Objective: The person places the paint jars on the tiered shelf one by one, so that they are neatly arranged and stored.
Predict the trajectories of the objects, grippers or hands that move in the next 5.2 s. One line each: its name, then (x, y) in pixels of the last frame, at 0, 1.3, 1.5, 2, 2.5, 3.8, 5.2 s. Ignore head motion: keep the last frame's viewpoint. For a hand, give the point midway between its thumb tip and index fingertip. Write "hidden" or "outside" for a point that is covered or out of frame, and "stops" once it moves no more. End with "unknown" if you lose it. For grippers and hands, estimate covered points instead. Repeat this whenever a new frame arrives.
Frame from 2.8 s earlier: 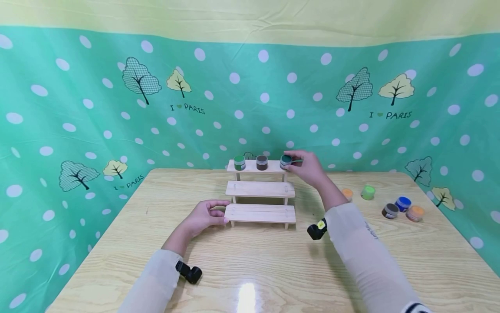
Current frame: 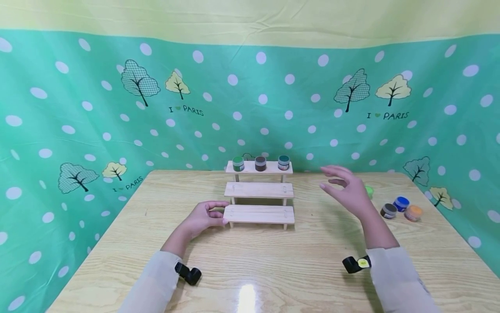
dark gray-brown paint jar: (388, 210) (388, 210) (388, 210) (388, 210) (388, 210) (387, 211) (368, 202)
right hand: (320, 177) (362, 187) (370, 189) (384, 197) (390, 205) (387, 210) (372, 202)

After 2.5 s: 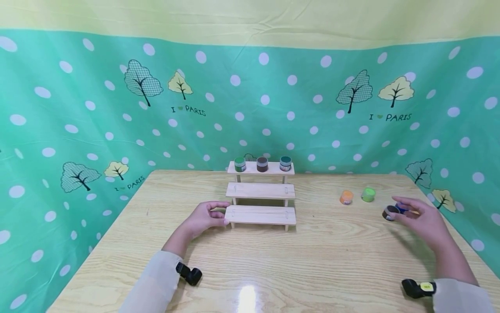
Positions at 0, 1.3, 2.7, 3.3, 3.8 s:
dark gray-brown paint jar: (390, 213) (389, 213) (371, 203) (360, 204) (347, 204)
right hand: (392, 207) (389, 212) (374, 203) (362, 204) (348, 204)

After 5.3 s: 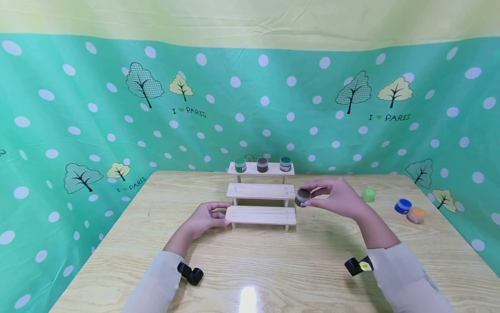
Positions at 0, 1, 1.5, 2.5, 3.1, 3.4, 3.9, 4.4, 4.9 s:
dark gray-brown paint jar: (302, 197) (272, 188) (259, 186) (242, 188) stops
right hand: (301, 198) (269, 189) (253, 187) (237, 187) (237, 186) (240, 185) (247, 185) (257, 188) (268, 189)

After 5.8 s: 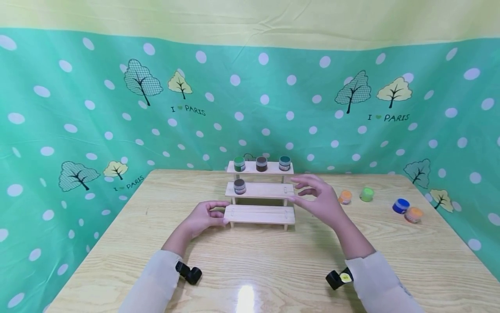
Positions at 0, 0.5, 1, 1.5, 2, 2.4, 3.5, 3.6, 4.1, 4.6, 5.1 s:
right hand: (289, 190) (302, 191) (316, 190) (333, 188) (342, 190) (348, 192) (344, 195) (344, 196) (345, 196) (343, 194) (338, 192)

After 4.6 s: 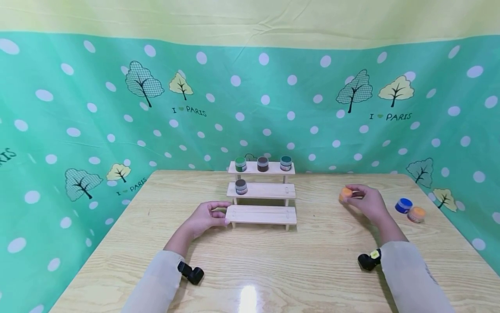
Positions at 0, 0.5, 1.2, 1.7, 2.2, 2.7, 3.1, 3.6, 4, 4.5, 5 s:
orange paint jar: (345, 195) (341, 191) (329, 189) (318, 190) (306, 189) (292, 188) (283, 187) (272, 186) (266, 186) (263, 186) (262, 186)
right hand: (345, 194) (340, 191) (327, 189) (316, 190) (303, 189) (288, 189) (280, 188) (268, 187) (262, 187) stops

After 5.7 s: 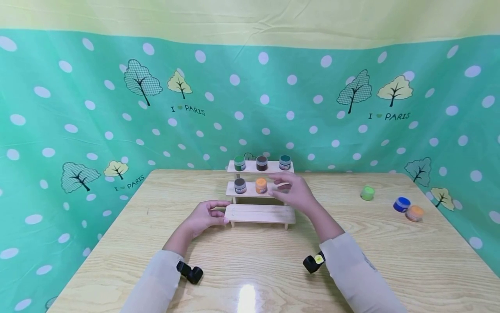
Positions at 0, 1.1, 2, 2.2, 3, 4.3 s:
right hand: (267, 186) (283, 187) (309, 187) (317, 186) (334, 189) (364, 183)

